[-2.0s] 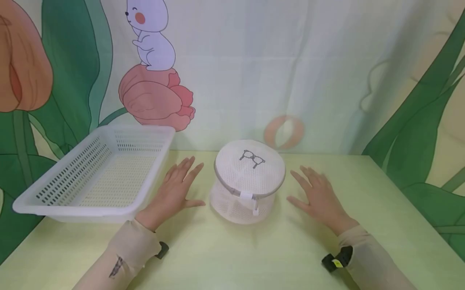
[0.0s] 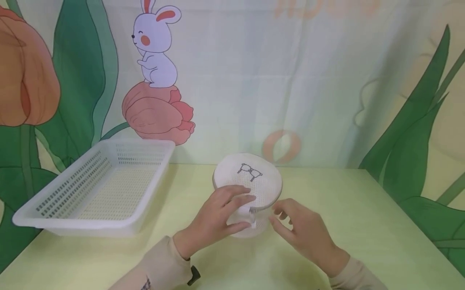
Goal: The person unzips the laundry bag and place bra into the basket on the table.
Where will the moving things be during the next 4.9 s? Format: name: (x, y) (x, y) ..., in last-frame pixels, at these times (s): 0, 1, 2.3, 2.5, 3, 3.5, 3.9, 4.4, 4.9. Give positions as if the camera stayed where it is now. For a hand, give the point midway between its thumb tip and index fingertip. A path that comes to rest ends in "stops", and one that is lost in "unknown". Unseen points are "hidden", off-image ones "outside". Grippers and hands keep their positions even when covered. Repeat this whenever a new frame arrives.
right hand: (270, 207) (258, 216) (256, 217) (256, 218) (254, 218) (255, 217) stops

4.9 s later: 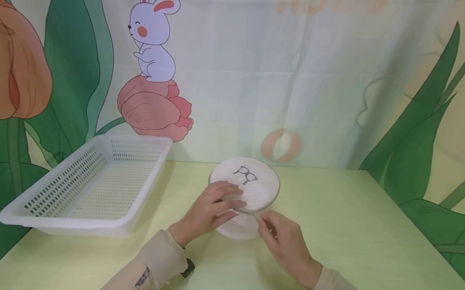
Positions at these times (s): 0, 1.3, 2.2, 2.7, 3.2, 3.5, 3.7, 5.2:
left hand: (240, 203) (230, 193) (231, 195) (239, 201) (242, 201) (244, 202) (244, 202) (241, 200)
right hand: (257, 216) (259, 208) (260, 209) (256, 209) (253, 208) (250, 210) stops

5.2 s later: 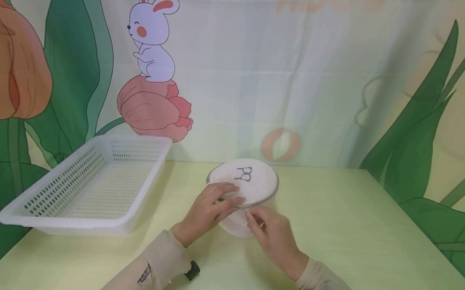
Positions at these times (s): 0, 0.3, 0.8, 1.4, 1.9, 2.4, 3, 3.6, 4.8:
left hand: (240, 200) (239, 200) (238, 197) (235, 195) (233, 194) (232, 193) (228, 191) (224, 190) (236, 193)
right hand: (246, 212) (247, 211) (249, 209) (251, 207) (253, 205) (254, 204) stops

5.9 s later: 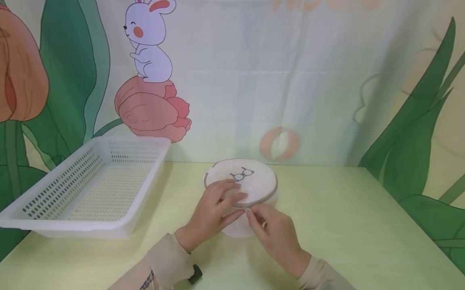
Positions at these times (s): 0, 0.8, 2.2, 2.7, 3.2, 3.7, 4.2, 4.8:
left hand: (245, 199) (243, 201) (238, 199) (236, 198) (235, 197) (233, 194) (231, 193) (228, 191)
right hand: (248, 210) (245, 213) (249, 208) (250, 207) (251, 206) (253, 205) stops

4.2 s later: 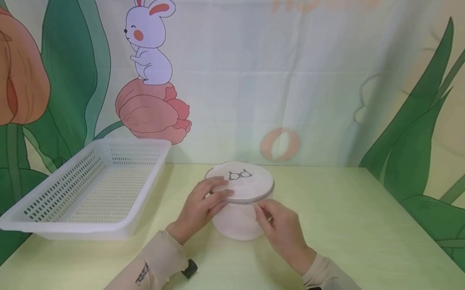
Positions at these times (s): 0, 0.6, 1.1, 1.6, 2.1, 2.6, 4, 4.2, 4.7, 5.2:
left hand: (231, 194) (229, 192) (226, 191) (225, 190) (224, 189) (223, 189) (237, 196) (240, 197) (246, 201) (247, 202)

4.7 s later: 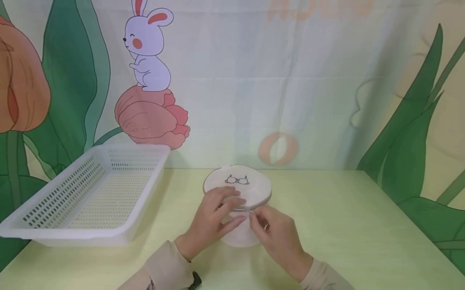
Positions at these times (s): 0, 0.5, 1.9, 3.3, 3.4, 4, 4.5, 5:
left hand: (244, 204) (245, 206) (241, 207) (238, 206) (238, 205) (236, 204) (233, 201) (229, 198)

